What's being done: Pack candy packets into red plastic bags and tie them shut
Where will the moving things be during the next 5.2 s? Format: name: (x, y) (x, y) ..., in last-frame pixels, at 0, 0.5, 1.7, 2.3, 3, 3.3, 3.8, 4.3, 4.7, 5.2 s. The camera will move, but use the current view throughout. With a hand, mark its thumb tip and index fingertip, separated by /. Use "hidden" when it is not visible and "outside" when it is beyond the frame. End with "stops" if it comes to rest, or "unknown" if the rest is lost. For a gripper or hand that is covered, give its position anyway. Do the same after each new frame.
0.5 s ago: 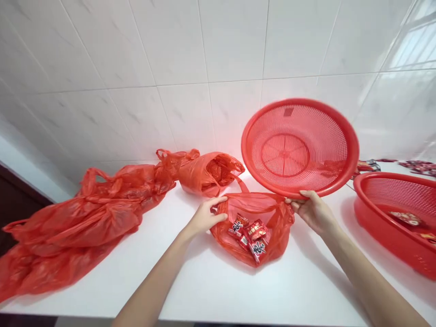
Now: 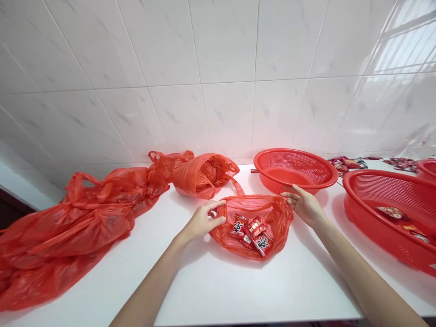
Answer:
red candy packets: (251, 233) (251, 233) (242, 219) (246, 212) (246, 212) (246, 212) (246, 212) (246, 212) (247, 219) (247, 217)
red candy packet with white label: (247, 239) (247, 239) (245, 232) (248, 224) (248, 224) (248, 218) (249, 220) (248, 219) (241, 233) (241, 233)
left hand: (225, 217)/(227, 201) (220, 217)/(226, 198) (246, 240)/(249, 227) (251, 226)/(254, 227) (250, 221)/(253, 221) (247, 217)/(249, 223) (248, 217)/(251, 225) (246, 219)/(244, 231) (233, 222)/(238, 213) (238, 221)/(240, 205)
right hand: (289, 183)/(288, 190) (263, 220)/(260, 213) (253, 228)/(245, 219) (252, 223)/(252, 229) (255, 222)/(258, 224) (257, 217)/(261, 221) (256, 221)/(255, 231) (257, 215)/(260, 227) (257, 226)/(251, 213) (255, 220)/(253, 213)

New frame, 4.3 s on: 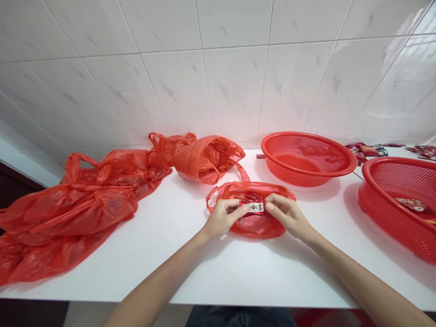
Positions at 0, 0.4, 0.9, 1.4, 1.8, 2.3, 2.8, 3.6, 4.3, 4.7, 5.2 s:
red plastic bag for candy: (252, 210) (252, 210) (252, 210) (252, 210) (252, 210) (252, 210) (252, 210) (257, 216) (232, 201) (266, 245) (249, 225)
red candy packets: (252, 198) (252, 206) (252, 205) (253, 204) (248, 206) (252, 206) (252, 205) (254, 209) hidden hidden hidden
red candy packet with white label: (255, 208) (247, 221) (247, 221) (247, 221) (247, 221) (247, 221) (247, 221) (247, 221) hidden hidden hidden
left hand: (252, 207)/(249, 218) (237, 208)/(243, 200) (242, 208)/(245, 192) (241, 211)/(244, 193) (241, 209)/(239, 191) (234, 208)/(240, 190) (237, 208)/(243, 191) (217, 194)/(217, 192) (151, 120)/(153, 111) (177, 130)/(179, 115) (270, 137)/(259, 126)
right hand: (265, 203)/(266, 215) (262, 213)/(256, 199) (261, 208)/(259, 200) (266, 202)/(261, 187) (252, 215)/(246, 201) (262, 208)/(259, 187) (265, 204)/(259, 188) (293, 199)/(284, 181) (321, 121)/(322, 115) (305, 117)/(304, 119) (281, 127)/(272, 119)

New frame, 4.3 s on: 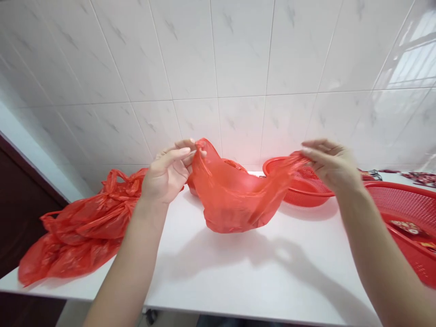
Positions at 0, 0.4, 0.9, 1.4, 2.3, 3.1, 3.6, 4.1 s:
red plastic bag for candy: (240, 198) (258, 218) (250, 210) (250, 205) (251, 197) (247, 199) (243, 206) (249, 208)
left hand: (194, 152)/(195, 147) (209, 157)/(210, 149) (264, 162)/(257, 155) (237, 155)/(232, 151) (252, 180)/(254, 172) (235, 167)/(235, 157) (238, 168)/(235, 148) (257, 203)/(256, 177)
right hand: (299, 152)/(302, 148) (286, 151)/(287, 151) (270, 157)/(265, 152) (256, 174)/(254, 179) (267, 159)/(264, 166) (267, 159)/(267, 163) (242, 181)/(242, 184) (249, 177)/(249, 181)

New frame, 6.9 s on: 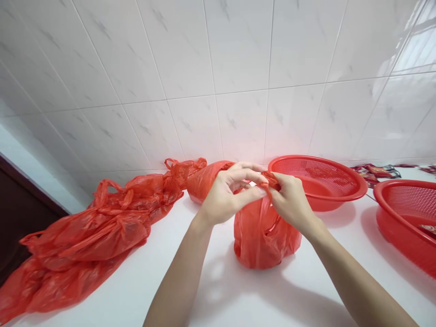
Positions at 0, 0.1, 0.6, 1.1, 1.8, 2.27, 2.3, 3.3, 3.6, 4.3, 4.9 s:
red plastic bag for candy: (266, 231) (265, 233) (261, 224) (259, 227) (256, 233) (255, 236) (256, 236) (254, 231) (256, 233) (256, 241) (254, 236)
left hand: (265, 190)/(270, 188) (269, 190)/(275, 189) (246, 166)/(239, 163) (256, 177)/(255, 174) (251, 205)/(247, 209) (269, 205)/(253, 213) (270, 206)/(253, 213) (267, 199)/(257, 207) (269, 201)/(258, 207) (261, 212)/(252, 211) (265, 204)/(252, 205)
right hand: (263, 184)/(268, 195) (262, 189)/(264, 196) (262, 184)/(261, 188) (255, 186)/(252, 191) (269, 200)/(258, 198) (263, 195)/(268, 193) (263, 196)/(269, 194) (268, 198)/(266, 205) (267, 198)/(267, 207) (263, 208)/(268, 214) (266, 205)/(271, 210)

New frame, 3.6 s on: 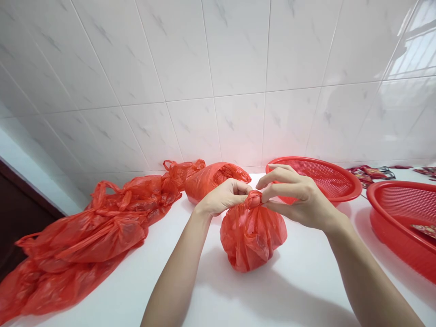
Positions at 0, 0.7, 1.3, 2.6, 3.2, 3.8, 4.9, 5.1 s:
red plastic bag for candy: (252, 233) (251, 241) (249, 236) (246, 222) (246, 216) (252, 218) (282, 236) (262, 222)
left hand: (264, 202)/(254, 208) (257, 212)/(249, 211) (261, 205)/(249, 206) (248, 184)/(242, 184) (229, 187)/(221, 186) (227, 180)/(223, 170) (285, 204)/(290, 203) (257, 182)/(259, 185)
right hand: (262, 199)/(262, 208) (258, 209)/(263, 214) (260, 206)/(266, 210) (265, 189)/(268, 192) (288, 200)/(301, 205) (280, 164)/(281, 174) (278, 173)/(286, 173) (292, 168)/(299, 163)

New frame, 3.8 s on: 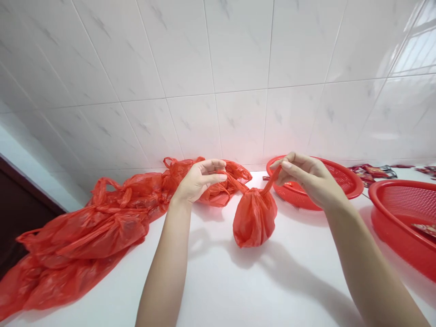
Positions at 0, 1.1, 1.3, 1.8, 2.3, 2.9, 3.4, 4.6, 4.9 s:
red plastic bag for candy: (254, 216) (284, 234) (264, 221) (106, 177) (119, 195) (128, 194) stops
bundle of spare red plastic bags: (221, 183) (221, 183) (221, 183) (221, 183) (221, 183) (218, 178) (216, 178) (252, 191) (248, 195)
left hand: (229, 177)/(225, 168) (288, 202)/(292, 201) (260, 180)/(261, 183) (94, 144)/(96, 155) (127, 175)/(116, 172) (225, 181)/(226, 176) (220, 176)/(220, 176) (252, 197)/(257, 193) (255, 206)/(255, 209)
right hand: (283, 162)/(283, 172) (281, 170)/(289, 171) (296, 165)/(304, 161) (305, 161)/(309, 161) (279, 199)/(281, 201) (262, 247)/(259, 251) (260, 243)/(256, 244) (276, 208)/(274, 192) (275, 203)/(273, 188)

